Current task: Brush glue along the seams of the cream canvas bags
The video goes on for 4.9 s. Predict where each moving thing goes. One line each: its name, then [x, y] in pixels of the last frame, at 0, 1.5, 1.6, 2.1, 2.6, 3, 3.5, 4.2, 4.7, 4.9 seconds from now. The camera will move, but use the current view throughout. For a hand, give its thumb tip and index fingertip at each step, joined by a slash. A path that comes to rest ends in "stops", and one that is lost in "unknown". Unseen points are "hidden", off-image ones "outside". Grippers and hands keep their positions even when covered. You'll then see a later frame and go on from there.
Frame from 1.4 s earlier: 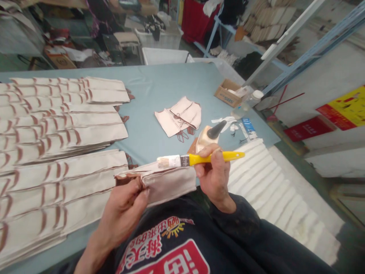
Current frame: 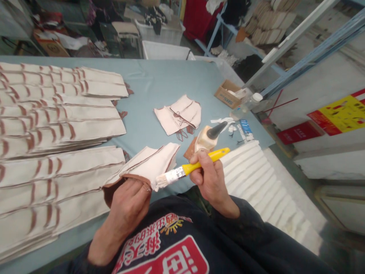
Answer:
yellow-handled glue brush: [193, 167] [199, 161] [193, 162] [175, 163] [175, 160] [186, 149] [191, 156] [203, 163] [191, 173] [199, 163]
cream canvas bag with brown lining: [145, 172] [171, 190] [172, 193] [164, 195] [162, 198] [162, 192] [159, 168] [149, 168] [152, 168] [153, 167]
left hand: [146, 187]/[152, 200] [162, 218]/[156, 232] [162, 214]/[159, 231] [147, 214]/[165, 225] [146, 216]/[160, 230] [144, 214]/[164, 214] [137, 179]/[138, 164] [149, 187]/[147, 207] [144, 184]/[149, 196] [146, 183]/[150, 196]
right hand: [200, 151]/[189, 167] [215, 145]/[195, 161] [204, 149]/[184, 163] [183, 155]/[168, 164] [175, 157]/[164, 158] [180, 147]/[170, 145] [183, 157]/[174, 150] [210, 151]/[193, 164] [196, 157]/[184, 175] [201, 153]/[187, 170]

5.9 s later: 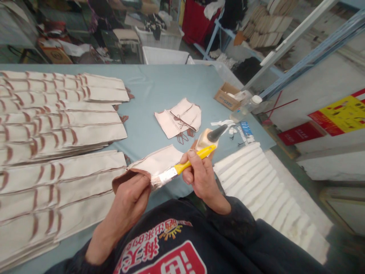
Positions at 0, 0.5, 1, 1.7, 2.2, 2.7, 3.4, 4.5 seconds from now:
yellow-handled glue brush: [185, 166] [186, 164] [177, 171] [184, 151] [180, 148] [194, 157] [194, 179] [202, 187]
cream canvas bag with brown lining: [151, 169] [161, 185] [156, 187] [155, 181] [165, 179] [159, 175] [157, 189] [153, 164]
left hand: [147, 183]/[148, 197] [153, 179]/[148, 187] [151, 183]/[148, 189] [147, 195]/[145, 214] [165, 188]/[162, 191] [154, 170]/[156, 167] [147, 180]/[155, 175] [141, 187]/[152, 197]
right hand: [189, 149]/[180, 166] [186, 157]/[175, 166] [179, 174]/[167, 176] [181, 152]/[174, 147] [177, 148]/[170, 144] [198, 153]/[184, 160] [182, 181]/[169, 183] [198, 180]/[184, 187]

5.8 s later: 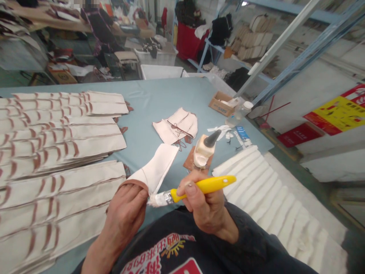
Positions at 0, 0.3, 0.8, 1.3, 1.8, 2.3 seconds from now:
yellow-handled glue brush: [192, 190] [189, 182] [186, 191] [195, 170] [182, 191] [196, 194]
cream canvas bag with brown lining: [154, 170] [155, 170] [154, 170] [161, 190] [156, 197] [157, 190]
left hand: [143, 193]/[151, 204] [142, 193]/[150, 205] [141, 193]/[149, 203] [147, 186]/[144, 191] [150, 193]/[150, 186] [146, 188]/[145, 185]
right hand: [183, 182]/[176, 192] [180, 176]/[174, 186] [177, 183]/[171, 193] [194, 165]/[184, 174] [167, 191]/[163, 193] [191, 199]/[179, 194]

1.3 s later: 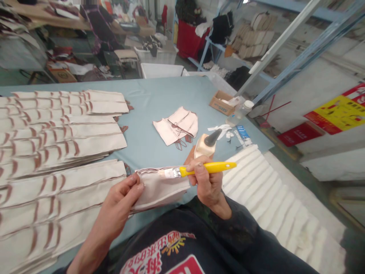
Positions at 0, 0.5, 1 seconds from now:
yellow-handled glue brush: [196, 169] [183, 190] [198, 193]
cream canvas bag with brown lining: [162, 189] [157, 195] [158, 189]
left hand: [148, 184]/[145, 190] [151, 192]/[150, 185] [147, 187]/[146, 183]
right hand: [195, 164]/[185, 173] [168, 190]/[164, 191] [192, 197]/[180, 193]

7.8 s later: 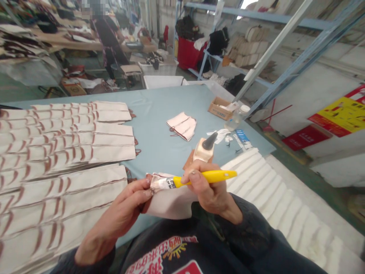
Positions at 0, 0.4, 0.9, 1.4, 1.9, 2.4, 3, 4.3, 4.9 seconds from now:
yellow-handled glue brush: [193, 180] [194, 174] [202, 179] [199, 187] [195, 195] [198, 185] [195, 208] [171, 161] [176, 167]
cream canvas bag with brown lining: [172, 198] [171, 195] [160, 179] [162, 181] [158, 183] [160, 182] [161, 182] [160, 202] [158, 194]
left hand: [156, 190]/[163, 192] [155, 190]/[160, 195] [152, 201]/[154, 216] [151, 204]/[159, 213] [150, 204]/[158, 213] [149, 199]/[157, 210] [151, 200]/[155, 212] [154, 221]/[159, 242] [151, 191]/[156, 190]
right hand: [188, 171]/[181, 183] [189, 168]/[182, 179] [203, 169]/[191, 182] unknown

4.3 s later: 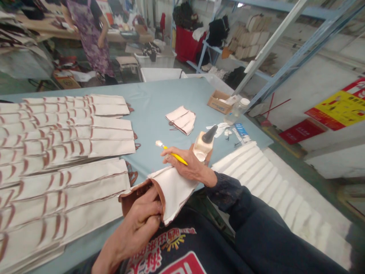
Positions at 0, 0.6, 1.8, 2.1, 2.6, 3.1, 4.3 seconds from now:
yellow-handled glue brush: [172, 153] [178, 158] [184, 171] [188, 168] [180, 165] [199, 165] [194, 165]
cream canvas bag with brown lining: [163, 192] [161, 184] [166, 191] [164, 190] [164, 189] [151, 175] [156, 166]
left hand: [158, 210]/[164, 228] [154, 182]/[159, 181] [150, 181]/[155, 188] [150, 180]/[156, 186] [150, 181]/[156, 185] [151, 189]/[149, 206] [150, 184]/[152, 198]
right hand: [165, 159]/[160, 157] [172, 165]/[164, 156] [177, 162]/[172, 172] [177, 161]/[173, 171] [173, 159]/[169, 169] [194, 157]/[186, 167] [187, 160]/[184, 173]

